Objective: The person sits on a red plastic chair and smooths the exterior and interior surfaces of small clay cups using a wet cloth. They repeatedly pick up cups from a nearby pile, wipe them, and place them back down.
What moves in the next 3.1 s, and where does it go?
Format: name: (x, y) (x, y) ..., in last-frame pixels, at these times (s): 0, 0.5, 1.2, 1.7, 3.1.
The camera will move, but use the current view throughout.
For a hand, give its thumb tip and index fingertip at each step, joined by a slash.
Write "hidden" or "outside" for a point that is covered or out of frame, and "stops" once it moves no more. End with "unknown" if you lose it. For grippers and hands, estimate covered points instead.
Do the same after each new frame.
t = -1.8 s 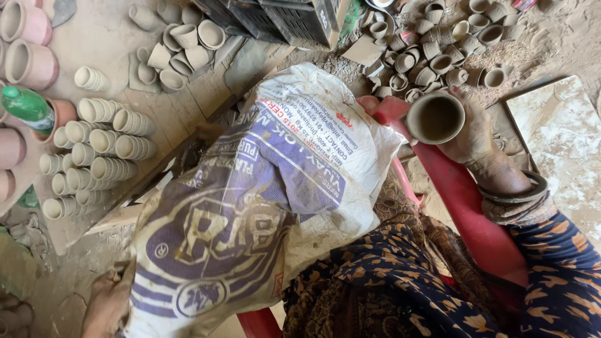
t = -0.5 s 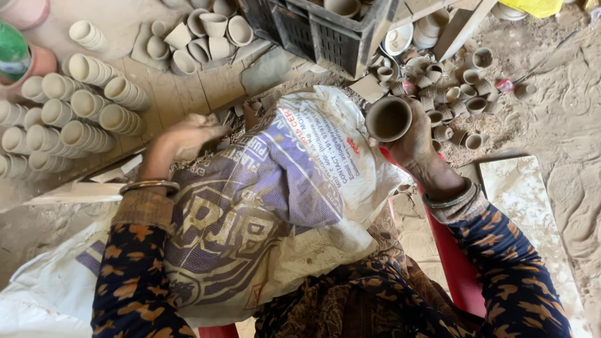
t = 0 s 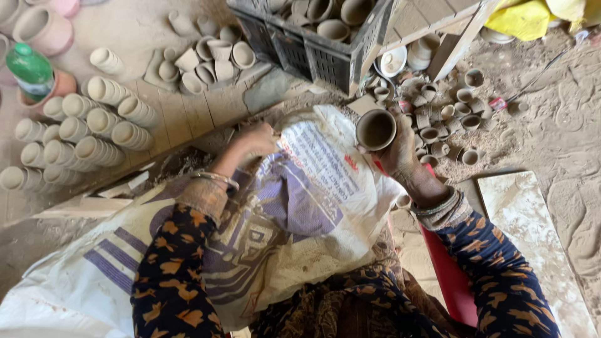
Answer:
small clay cup: (377, 131) (400, 126) (399, 123) (404, 120) (395, 126)
white sack with purple print: (246, 225) (239, 209) (221, 200) (195, 208) (217, 219)
left hand: (277, 149)/(270, 148) (290, 95)/(288, 102) (336, 216)/(322, 201) (330, 137)/(333, 134) (100, 323)/(82, 315)
right hand: (405, 109)/(378, 110) (431, 111)/(410, 108) (429, 106)/(398, 105) (440, 110)/(411, 102) (419, 108)/(389, 107)

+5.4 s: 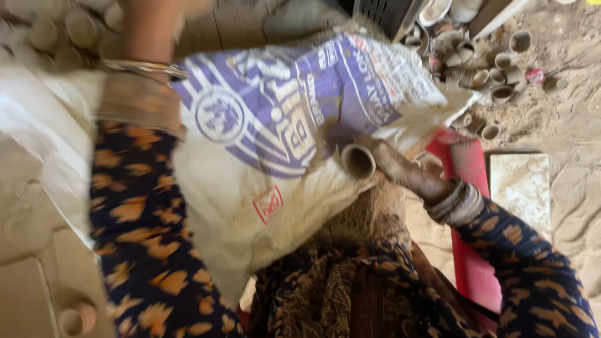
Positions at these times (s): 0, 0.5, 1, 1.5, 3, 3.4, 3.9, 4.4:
small clay cup: (359, 161) (355, 171) (358, 166) (357, 158) hidden (372, 128) (380, 129) (369, 138)
white sack with purple print: (239, 155) (259, 167) (261, 163) (250, 157) (227, 154) stops
beige wiping cloth: hidden hidden (192, 90) (210, 39) (337, 124) (361, 116) hidden hidden
left hand: (196, 2)/(195, 2) (223, 69)/(221, 71) (227, 65)/(223, 66) (217, 46)/(213, 46) (403, 138)/(406, 103) (366, 84)/(385, 72) (361, 89)/(375, 72) (399, 141)/(407, 106)
right hand: (360, 141)/(351, 147) (353, 154)/(348, 152) (363, 144)/(355, 145) (357, 134)/(349, 147) (389, 122)/(378, 115) (375, 115)/(368, 102) (375, 117)/(367, 116) (382, 125)/(376, 124)

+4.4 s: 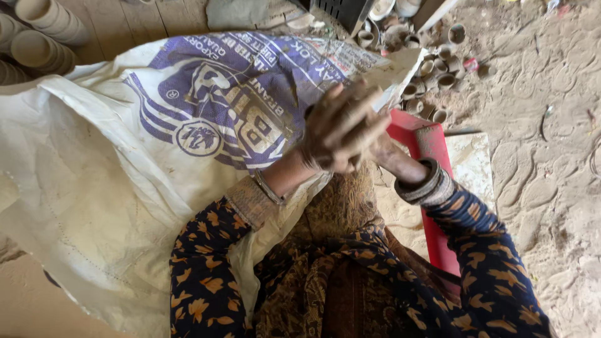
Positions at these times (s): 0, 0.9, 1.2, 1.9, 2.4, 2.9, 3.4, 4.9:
small clay cup: (342, 131) (324, 149) (371, 103) (378, 86) (375, 107) (375, 107) (386, 87) (358, 105)
beige wiping cloth: hidden (322, 110) (309, 82) (323, 96) (314, 97) (343, 120) (371, 126) (349, 137)
left hand: (377, 135)/(384, 98) (322, 66)/(339, 76) (302, 59)/(312, 46) (300, 56)/(325, 56) (362, 119)/(375, 109) (387, 132)/(387, 114) (363, 126)/(378, 100) (359, 139)/(369, 119)
right hand: (353, 117)/(346, 116) (331, 140)/(321, 134) (403, 76)/(370, 75) (409, 69)/(371, 76) (395, 73)/(365, 78) (386, 82)/(373, 82) (374, 94)/(384, 73) (354, 89)/(357, 81)

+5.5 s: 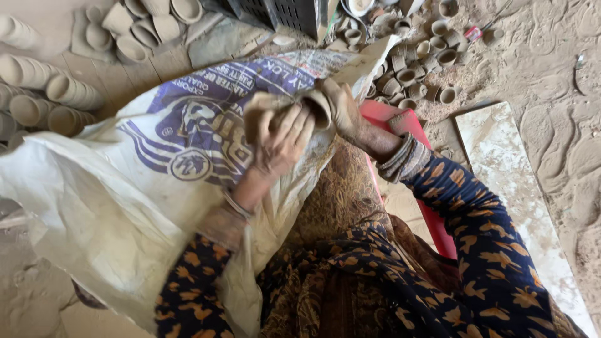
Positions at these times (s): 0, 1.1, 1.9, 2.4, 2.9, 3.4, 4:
small clay cup: (316, 109) (320, 110) (326, 100) (318, 111) (324, 110) (311, 115) (323, 119)
beige wiping cloth: (265, 115) (296, 142) (308, 130) (261, 126) (315, 132) (288, 132) (306, 137)
left hand: (311, 121)/(309, 115) (316, 137)/(316, 116) (319, 131)/(326, 123) (296, 122)/(292, 106) (319, 133)/(321, 116) (313, 132)/(320, 124) (322, 142)/(318, 128)
right hand: (316, 92)/(313, 88) (312, 106)/(309, 99) (327, 87)/(324, 78) (327, 81)/(310, 91) (323, 98)/(317, 91) (308, 108)/(304, 99) (313, 115)/(311, 102)

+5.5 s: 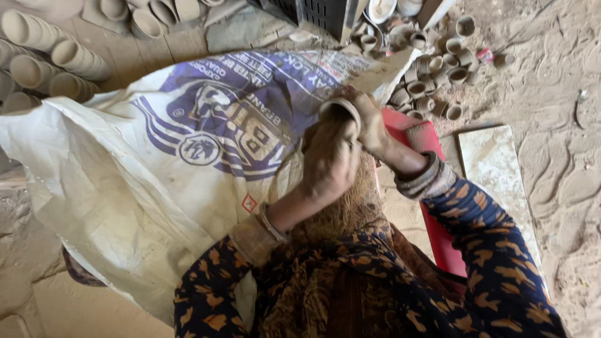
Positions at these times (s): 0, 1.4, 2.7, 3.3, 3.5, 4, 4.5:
small clay cup: (341, 115) (347, 115) (340, 118) (343, 104) (356, 92) (356, 96) (350, 59)
beige wiping cloth: (319, 136) (334, 141) (327, 139) (300, 116) (335, 110) (261, 107) (245, 106)
left hand: (346, 131)/(344, 115) (353, 121)/(345, 115) (337, 123)/(336, 110) (335, 118)/(331, 105) (344, 130)/(349, 130) (241, 108)/(246, 93) (245, 111)/(260, 71)
right hand: (344, 115)/(336, 89) (356, 89)/(336, 92) (338, 101)/(334, 89) (358, 71)/(340, 76) (372, 71)/(350, 70) (379, 60)/(350, 78) (326, 84)/(339, 52)

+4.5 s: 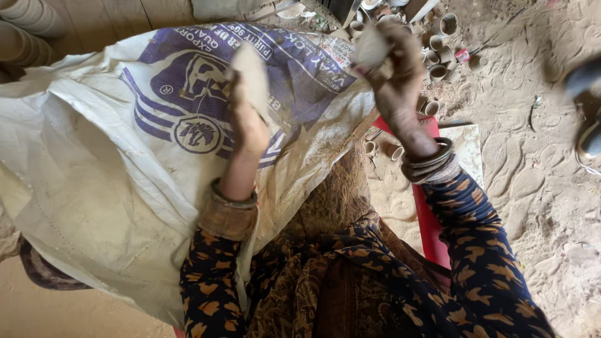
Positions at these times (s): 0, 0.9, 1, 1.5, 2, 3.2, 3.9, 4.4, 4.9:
small clay cup: (372, 49) (368, 102) (375, 107) (371, 101) (378, 103) (365, 102) (365, 102) (364, 106) (379, 102)
beige wiping cloth: (252, 83) (285, 90) (283, 92) (296, 93) (318, 120) (314, 110) (316, 107) (350, 133) (307, 119)
left hand: (254, 89)/(273, 45) (265, 96)/(275, 75) (268, 99)/(279, 80) (299, 106)/(303, 101) (363, 139)/(370, 122) (359, 130)/(357, 118) (359, 129)/(360, 110) (354, 134)/(363, 121) (309, 125)/(312, 114)
right hand: (341, 71)/(361, 39) (384, 72)/(349, 83) (379, 69)/(347, 106) (389, 72)/(348, 87) (369, 101)/(385, 78) (362, 87)/(367, 85) (351, 97)/(375, 78) (343, 107)/(361, 85) (384, 132)/(376, 70)

